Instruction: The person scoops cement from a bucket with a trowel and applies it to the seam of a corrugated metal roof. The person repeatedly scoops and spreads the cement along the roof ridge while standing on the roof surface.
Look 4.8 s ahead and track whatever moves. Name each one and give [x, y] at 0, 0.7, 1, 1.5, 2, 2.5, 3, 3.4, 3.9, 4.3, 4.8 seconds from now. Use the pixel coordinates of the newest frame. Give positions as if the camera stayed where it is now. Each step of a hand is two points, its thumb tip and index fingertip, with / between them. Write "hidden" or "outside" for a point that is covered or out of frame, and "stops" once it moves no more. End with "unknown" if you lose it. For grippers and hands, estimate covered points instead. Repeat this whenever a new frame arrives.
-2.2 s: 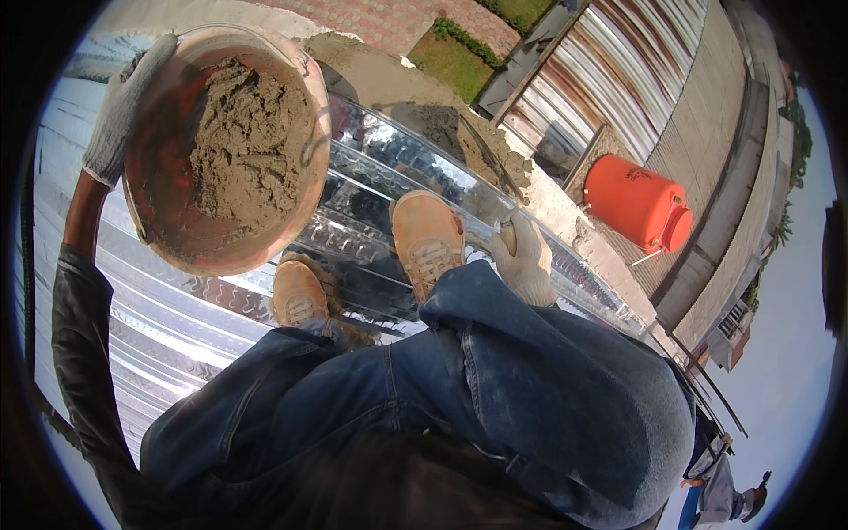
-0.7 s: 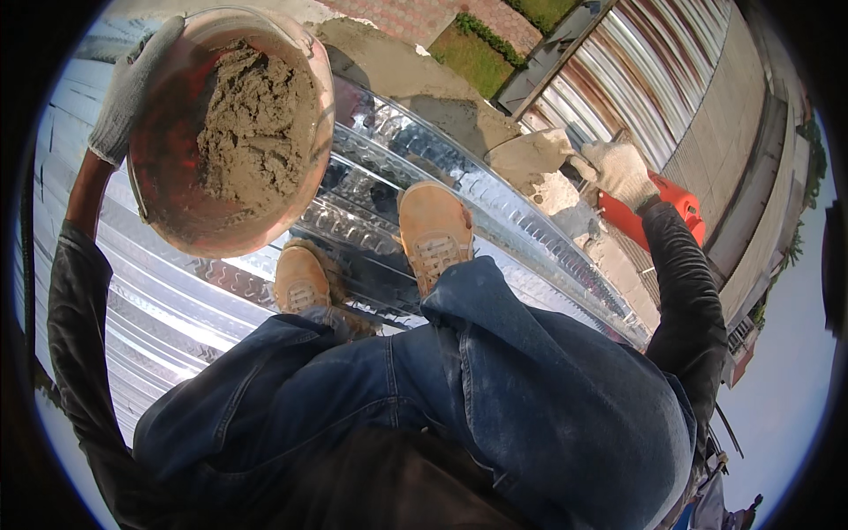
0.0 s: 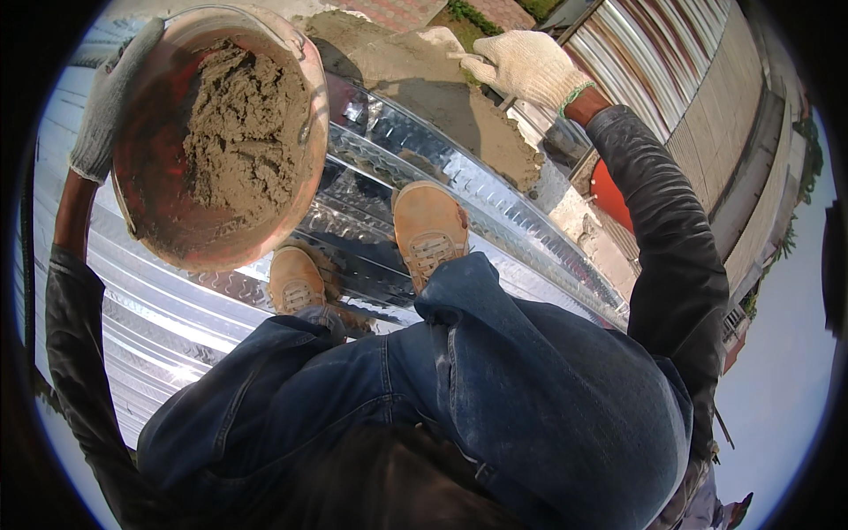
orange bucket of cement: [220, 138] [216, 138] [217, 148] [225, 140] [223, 119] [249, 132] [269, 165] [287, 176] [422, 238] [452, 260] [431, 247]
metal trowel: [431, 56] [537, 178] [552, 180] [419, 63] [540, 182] [637, 252] [514, 156] [453, 230] [461, 231] [431, 214] [434, 253]
left hand: [148, 56]/[161, 39] [144, 47]/[162, 43] [135, 69]/[152, 63] [143, 69]/[153, 57] [168, 51]/[178, 46] [222, 6]/[230, 1] [321, 41]/[318, 42] [305, 56]/[291, 55] [376, 159]/[356, 167] [423, 202]/[392, 194] [363, 214]/[336, 231]
right hand: [465, 67]/[487, 60] [569, 192]/[580, 192] [578, 200]/[587, 201] [468, 83]/[494, 81] [564, 214]/[575, 212] [610, 286]/[599, 296] [516, 247]/[525, 231] [475, 288]/[487, 269] [532, 282]/[537, 261] [513, 253]/[495, 230] [514, 277]/[492, 261]

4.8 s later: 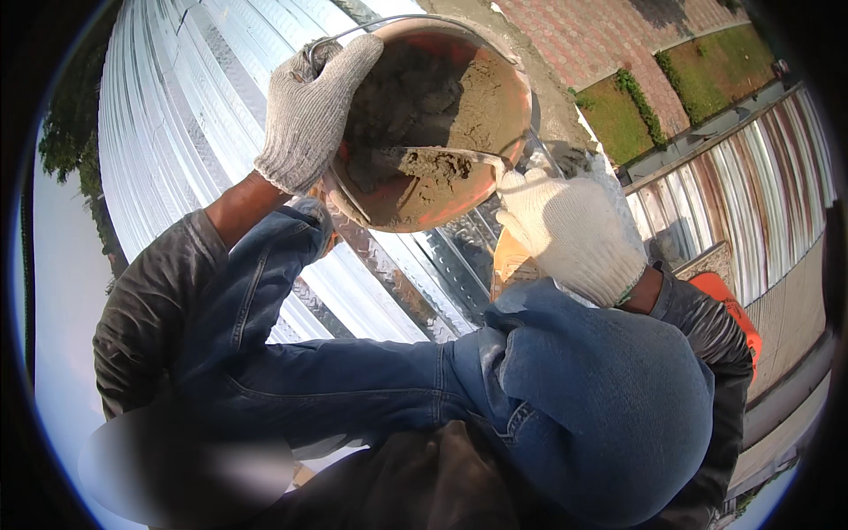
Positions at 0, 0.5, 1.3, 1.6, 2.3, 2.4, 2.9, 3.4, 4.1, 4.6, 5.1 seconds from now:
orange bucket of cement: [428, 125] [434, 140] [412, 130] [415, 133] [424, 138] [427, 137] [418, 127] [415, 120] [414, 107] stops
metal trowel: [444, 162] [465, 168] [451, 164] [465, 127] [472, 173] [456, 168] [450, 153] [460, 121] [593, 224] [571, 215] [518, 100]
left hand: [374, 52]/[363, 75] [384, 70]/[380, 88] [390, 67]/[391, 77] [378, 71]/[380, 80] [413, 85]/[413, 87] [415, 81]/[414, 85] [380, 58]/[385, 65] [364, 50]/[371, 56] [348, 31]/[357, 38] [351, 41]/[359, 45] [354, 38]/[361, 40]
right hand: [515, 237]/[497, 203] [534, 234]/[531, 207] [498, 234]/[516, 215] [513, 213]/[530, 188] [522, 225]/[538, 203] [494, 222]/[516, 205] [506, 210]/[520, 187] [506, 217]/[519, 186] [593, 274]/[590, 262] [602, 279]/[591, 294] [533, 221]/[541, 196]

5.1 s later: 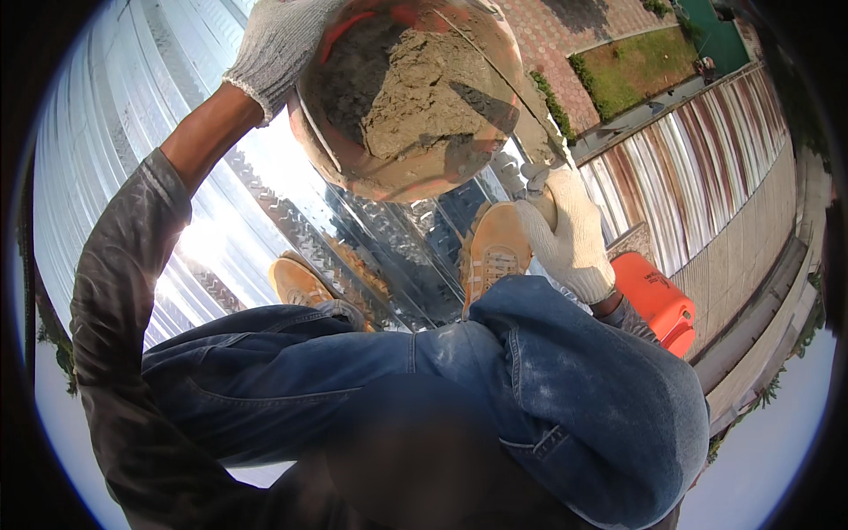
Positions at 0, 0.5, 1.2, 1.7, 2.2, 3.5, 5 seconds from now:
orange bucket of cement: [407, 90] [423, 85] [429, 97] [461, 113] [461, 120] [447, 121] [360, 82]
metal trowel: [510, 90] [569, 206] [505, 49] [459, 149] [456, 174] [447, 176] [582, 207]
left hand: outside/[356, 6] outside/[359, 2] [396, 10]/[390, 12] [462, 31]/[452, 25] [469, 49]/[460, 38] [436, 48]/[432, 33] outside
right hand: [525, 209]/[526, 185] [574, 233]/[583, 218] [563, 143]/[569, 116] [524, 231]/[524, 209] [564, 233]/[536, 207] [525, 231]/[524, 218] [591, 271]/[583, 270]

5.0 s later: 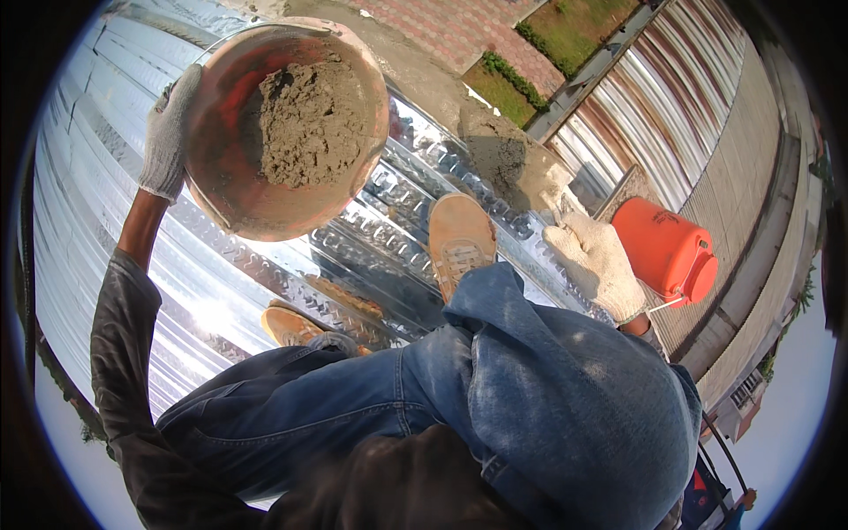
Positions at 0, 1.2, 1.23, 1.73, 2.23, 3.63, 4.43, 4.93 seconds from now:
orange bucket of cement: [285, 131] [283, 132] [283, 133] [281, 128] [278, 131] [285, 130] [318, 131] [361, 138]
metal trowel: [533, 175] [547, 154] [551, 152] [531, 174] [538, 146] [516, 162] [542, 183] [443, 121]
left hand: [205, 71]/[218, 72] [196, 85]/[207, 79] [196, 85]/[207, 79] [194, 76]/[207, 80] [194, 85]/[205, 78] [200, 75]/[214, 76] [223, 60]/[231, 59] [333, 50]/[337, 50]
right hand: [560, 238]/[556, 239] [553, 211]/[567, 215] [557, 208]/[570, 213] [546, 208]/[562, 207] [561, 197]/[565, 203] [536, 174]/[553, 186] [568, 236]/[575, 233] [511, 180]/[514, 154]

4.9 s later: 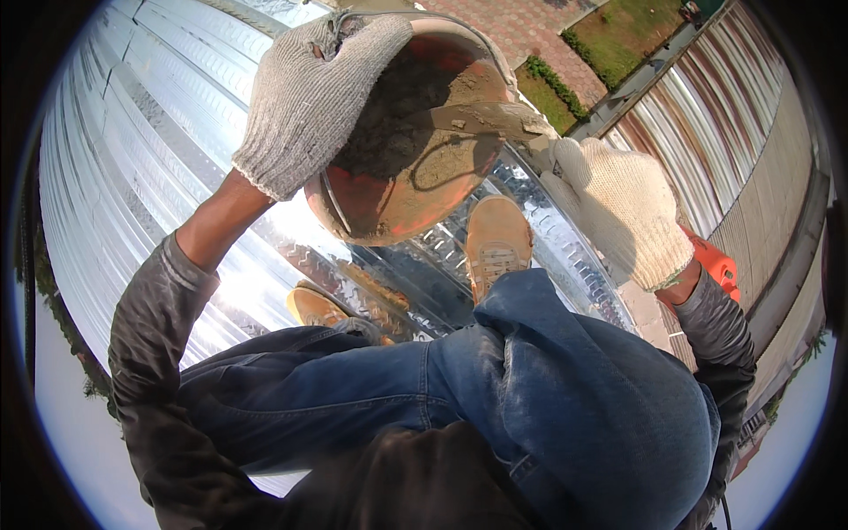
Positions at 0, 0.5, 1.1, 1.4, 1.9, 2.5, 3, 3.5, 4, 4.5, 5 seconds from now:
orange bucket of cement: [408, 130] [412, 128] [398, 127] [410, 125] [405, 130] [415, 139] [416, 137] [412, 132] [379, 120] stops
metal trowel: [488, 121] [439, 165] [476, 100] [490, 107] [469, 150] [430, 196] [466, 125] [425, 184] [581, 212] [599, 210] [588, 222]
left hand: [386, 38]/[388, 39] [392, 33]/[392, 33] [368, 40]/[369, 37] [384, 31]/[384, 29] [371, 36]/[371, 33] [403, 62]/[399, 50] [394, 48]/[393, 38] [380, 38]/[379, 31] [303, 30]/[310, 23] stops
right hand: [550, 186]/[555, 160] [502, 205]/[505, 185] [559, 166]/[565, 137] [547, 194]/[559, 173] [539, 229]/[543, 194] [513, 239]/[512, 234] [534, 193]/[531, 164] [484, 232]/[499, 223] [599, 280]/[604, 278] [612, 275]/[627, 275] [613, 248]/[624, 258]

